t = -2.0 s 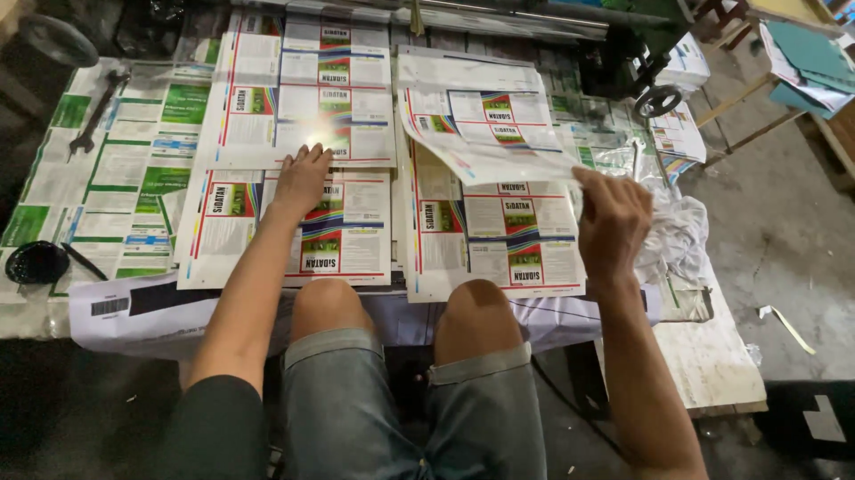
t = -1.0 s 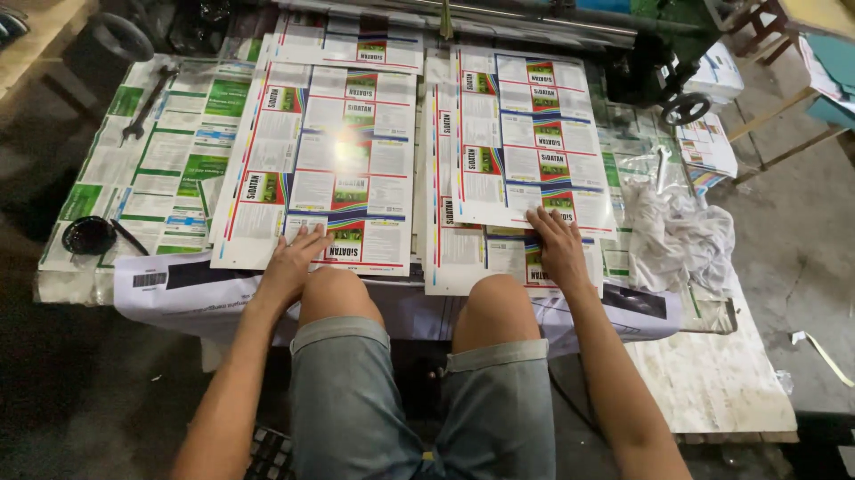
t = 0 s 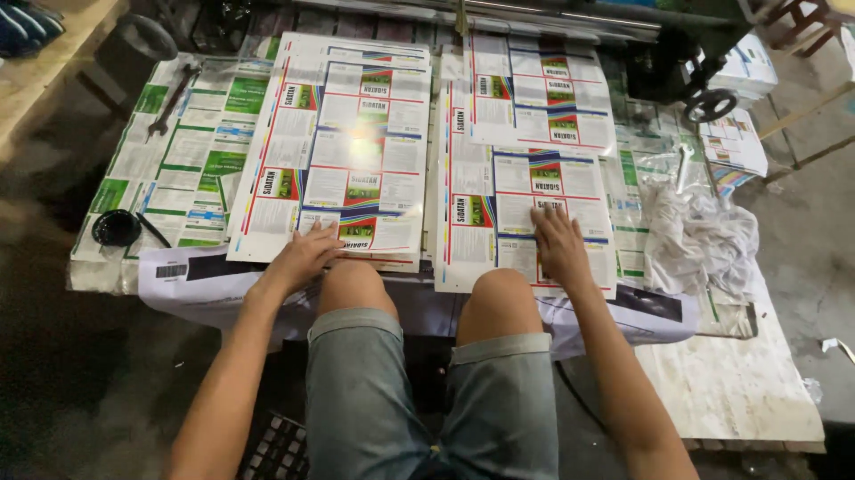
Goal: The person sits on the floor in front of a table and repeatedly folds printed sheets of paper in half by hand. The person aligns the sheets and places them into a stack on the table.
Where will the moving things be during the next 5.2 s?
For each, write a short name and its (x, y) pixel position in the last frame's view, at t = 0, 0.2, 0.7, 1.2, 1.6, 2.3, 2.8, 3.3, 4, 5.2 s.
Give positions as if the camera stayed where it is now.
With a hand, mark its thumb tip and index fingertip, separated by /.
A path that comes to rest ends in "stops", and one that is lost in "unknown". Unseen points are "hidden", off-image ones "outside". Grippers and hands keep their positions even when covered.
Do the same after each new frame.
printed label sheet: (339, 153) (332, 168) (330, 154) (335, 121) (349, 92) (360, 58) (360, 58) hidden hidden hidden
printed label sheet: hidden hidden hidden (348, 236) (348, 236) (348, 236) (348, 236) (344, 159) (347, 141) (355, 86)
printed label sheet: (524, 207) (524, 207) (523, 192) (522, 175) (521, 165) (530, 146) (533, 145) (536, 102) (539, 75) hidden
printed label sheet: hidden hidden hidden hidden hidden (492, 232) (492, 232) (492, 232) (492, 232) (492, 148)
left hand: (339, 261)/(343, 244) (334, 259)/(340, 234) (338, 248)/(342, 221) (349, 212)/(353, 190) (353, 185)/(358, 163) (369, 192)/(370, 167) (341, 267)/(352, 236) (339, 270)/(352, 250) (340, 246)/(348, 221) (361, 169)/(368, 157)
right hand: (537, 239)/(536, 211) (536, 294)/(534, 257) (547, 291)/(540, 278) (534, 278)/(544, 256) (539, 279)/(545, 269) (561, 259)/(557, 238) (550, 252)/(546, 229) (552, 196)/(545, 177) (529, 281)/(532, 237) (543, 288)/(541, 274)

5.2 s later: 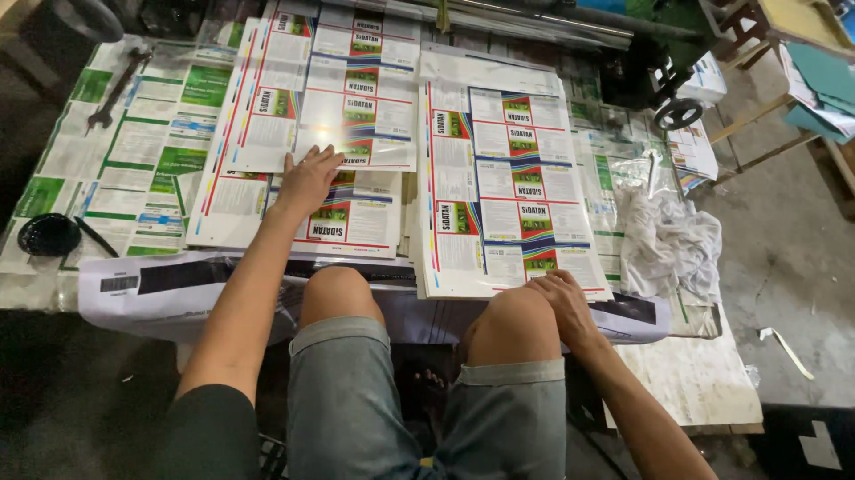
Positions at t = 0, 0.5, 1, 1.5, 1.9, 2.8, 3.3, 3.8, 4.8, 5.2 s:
printed label sheet: (330, 83) (331, 60) (342, 47) (342, 47) hidden hidden hidden hidden hidden hidden
printed label sheet: (314, 213) (314, 213) (314, 213) (314, 167) (324, 139) (314, 131) (312, 119) (336, 81) (364, 40) (364, 40)
printed label sheet: (508, 184) (511, 182) (541, 239) (559, 200) (542, 121) (539, 70) (539, 70) hidden hidden hidden
printed label sheet: hidden (505, 270) (505, 270) (505, 270) (505, 270) (505, 270) (515, 176) (517, 173) (532, 190) (537, 180)
left hand: (334, 170)/(342, 157) (342, 179)/(338, 136) (336, 272)/(346, 213) (315, 238)/(321, 229) (318, 239)/(314, 241) (326, 223)/(333, 217) (324, 207)/(342, 197) (343, 175)/(356, 163) (318, 285)/(320, 225) (326, 279)/(326, 222)
right hand: (528, 300)/(526, 286) (545, 257)/(544, 252) (542, 289)/(527, 261) (526, 257)/(520, 234) (521, 205)/(517, 183) (513, 300)/(504, 259) (528, 279)/(533, 281) (528, 276)/(521, 269) (530, 281)/(522, 256) (535, 269)/(524, 250)

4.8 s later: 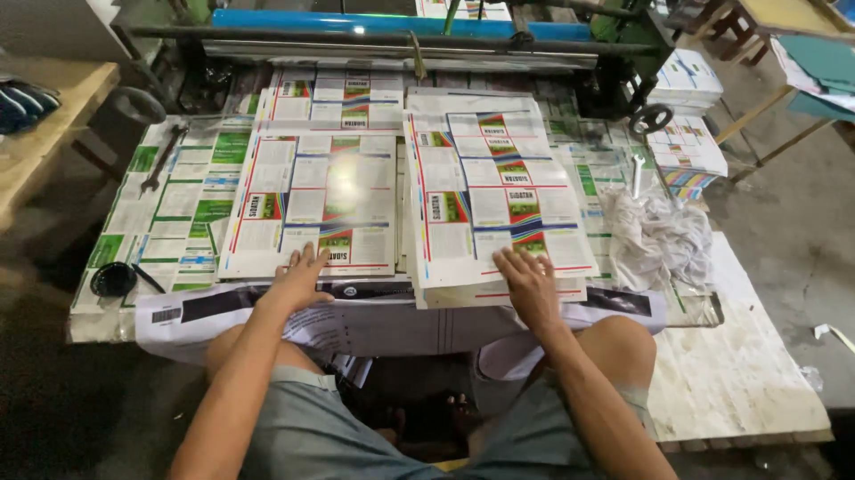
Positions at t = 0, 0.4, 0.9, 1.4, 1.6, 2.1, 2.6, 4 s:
printed label sheet: (318, 200) (318, 200) (318, 200) (318, 200) (318, 200) (318, 200) (358, 175) (316, 127)
printed label sheet: (494, 187) (497, 176) (494, 157) (493, 131) (493, 127) (486, 93) (486, 93) hidden
printed label sheet: hidden (512, 274) (512, 274) (512, 274) (512, 274) (512, 274) (512, 274) (474, 159)
left hand: (329, 300)/(326, 248) (334, 293)/(329, 244) (333, 292)/(330, 241) (331, 296)/(330, 247) (330, 296)/(331, 248) (332, 284)/(332, 243) (333, 277)/(331, 241) (330, 206)/(342, 190)
right hand: (513, 271)/(499, 248) (518, 261)/(505, 244) (509, 243)/(494, 218) (490, 205)/(486, 185) (490, 195)/(486, 175) (579, 164)/(604, 136) (504, 283)/(504, 242) (518, 239)/(514, 227)

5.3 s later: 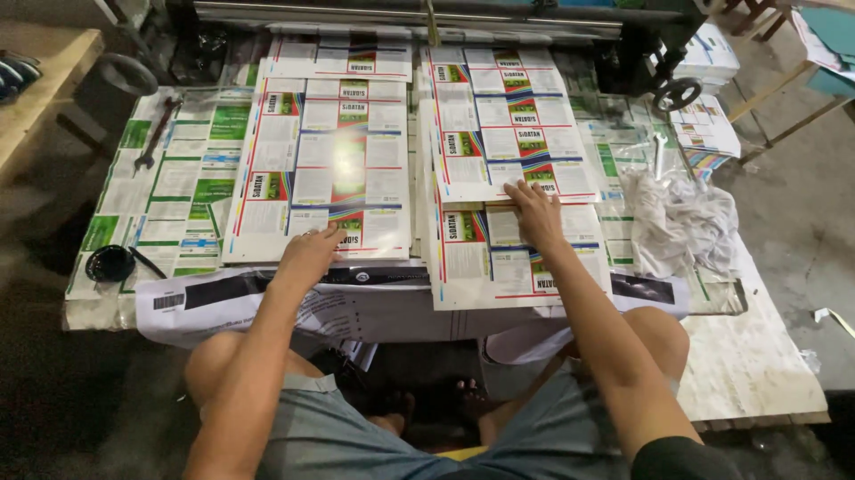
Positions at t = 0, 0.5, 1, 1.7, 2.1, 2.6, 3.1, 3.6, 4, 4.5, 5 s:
printed label sheet: (325, 163) (321, 133) (322, 134) (325, 118) (333, 94) (341, 71) (341, 71) (341, 71) hidden hidden hidden
printed label sheet: hidden hidden hidden (314, 200) (314, 200) (314, 200) (314, 200) (331, 158) (318, 138) (319, 149) (317, 134)
printed label sheet: (508, 120) (497, 91) (495, 73) hidden hidden hidden hidden hidden hidden hidden hidden
printed label sheet: (510, 253) (510, 253) (510, 253) (503, 150) (495, 133) (493, 145) (522, 154) (514, 111) (499, 77) stops
printed label sheet: hidden hidden hidden (494, 255) (494, 255) (494, 255) (494, 255) (494, 255) (494, 255) (494, 255) (500, 183)
left hand: (339, 257)/(341, 234) (335, 234)/(342, 217) (348, 228)/(351, 204) (342, 194)/(349, 174) (346, 184)/(351, 163) (348, 215)/(350, 183) (346, 278)/(348, 233) (342, 268)/(346, 236) (329, 232)/(330, 228) (328, 230)/(338, 222) (342, 215)/(338, 214)
right hand: (514, 204)/(506, 184) (505, 176)/(504, 149) (507, 288)/(496, 241) (512, 250)/(510, 242) (513, 237)/(510, 228) (514, 239)/(512, 227) (508, 225)/(502, 207) (501, 185)/(499, 167) (495, 220)/(496, 190) (511, 286)/(503, 252) (513, 282)/(504, 266)

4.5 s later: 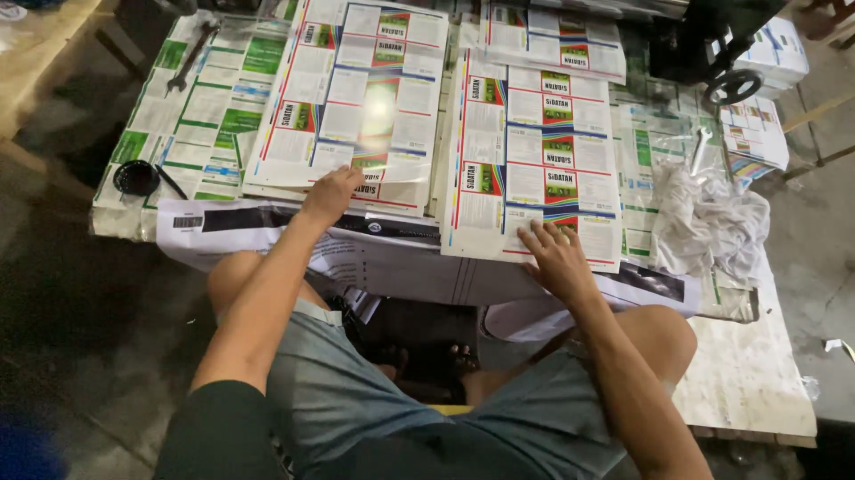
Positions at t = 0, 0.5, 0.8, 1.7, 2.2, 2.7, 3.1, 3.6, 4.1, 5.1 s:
printed label sheet: (354, 93) (354, 78) (361, 56) (363, 23) (363, 23) hidden hidden hidden hidden hidden
printed label sheet: hidden (342, 112) (342, 112) (342, 112) (342, 112) (342, 112) (342, 112) (346, 80) (342, 85) (344, 47)
printed label sheet: (534, 157) (532, 150) (520, 135) (520, 125) (507, 132) (511, 114) (524, 97) (534, 57) (529, 48) hidden
printed label sheet: hidden hidden hidden (487, 225) (487, 225) (487, 225) (487, 225) (487, 225) (487, 225) (513, 136)
left hand: (350, 184)/(360, 178) (366, 171)/(362, 170) (370, 151)/(364, 149) (369, 219)/(372, 172) (361, 219)/(368, 181) (364, 219)/(371, 180) (363, 219)/(371, 181) (361, 197)/(358, 199) (361, 196)/(366, 181) (367, 148)/(375, 135)
right hand: (524, 265)/(521, 230) (526, 261)/(520, 243) (528, 247)/(530, 246) (536, 235)/(545, 230) (508, 240)/(508, 222) (520, 221)/(517, 214) (533, 186)/(518, 165) (531, 144)/(523, 125) (505, 257)/(500, 212) (519, 243)/(521, 238)

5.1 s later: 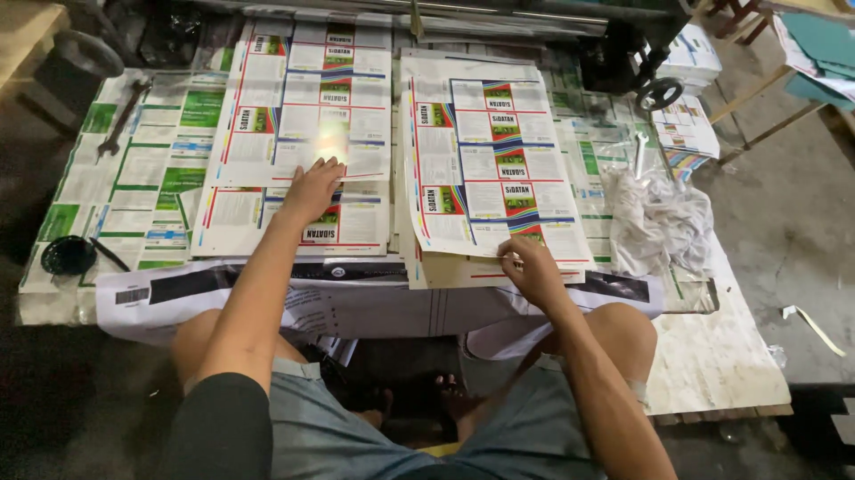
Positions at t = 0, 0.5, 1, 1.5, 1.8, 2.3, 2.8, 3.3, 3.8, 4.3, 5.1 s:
printed label sheet: (307, 96) (315, 60) (315, 60) (315, 60) hidden hidden hidden hidden hidden hidden hidden
printed label sheet: (297, 220) (297, 220) (297, 220) (313, 129) (311, 117) (300, 123) (309, 122) (314, 92) (311, 69) (311, 69) hidden
printed label sheet: hidden hidden hidden hidden hidden hidden hidden (299, 190) (299, 190) (299, 190) (295, 128)
printed label sheet: (489, 167) (480, 140) (494, 140) (496, 103) (494, 94) (485, 68) (485, 68) hidden hidden hidden hidden
printed label sheet: (468, 272) (468, 272) (468, 272) (468, 272) (468, 272) (468, 272) (490, 187) (495, 155) (477, 140) (482, 167) (479, 88)
left hand: (336, 181)/(342, 167) (344, 192)/(343, 153) (330, 260)/(337, 224) (330, 237)/(332, 228) (338, 242)/(347, 220) (340, 238)/(351, 215) (339, 214)/(346, 192) (339, 178)/(348, 159) (343, 198)/(344, 160) (334, 256)/(336, 221) (331, 244)/(336, 229)
right hand: (502, 261)/(503, 256) (513, 213)/(508, 194) (494, 236)/(487, 213) (497, 193)/(490, 174) (496, 176)/(489, 159) (486, 285)/(481, 233) (505, 262)/(502, 258) (511, 265)/(506, 253) (523, 235)/(517, 212) (503, 248)/(494, 222) (503, 176)/(501, 155)

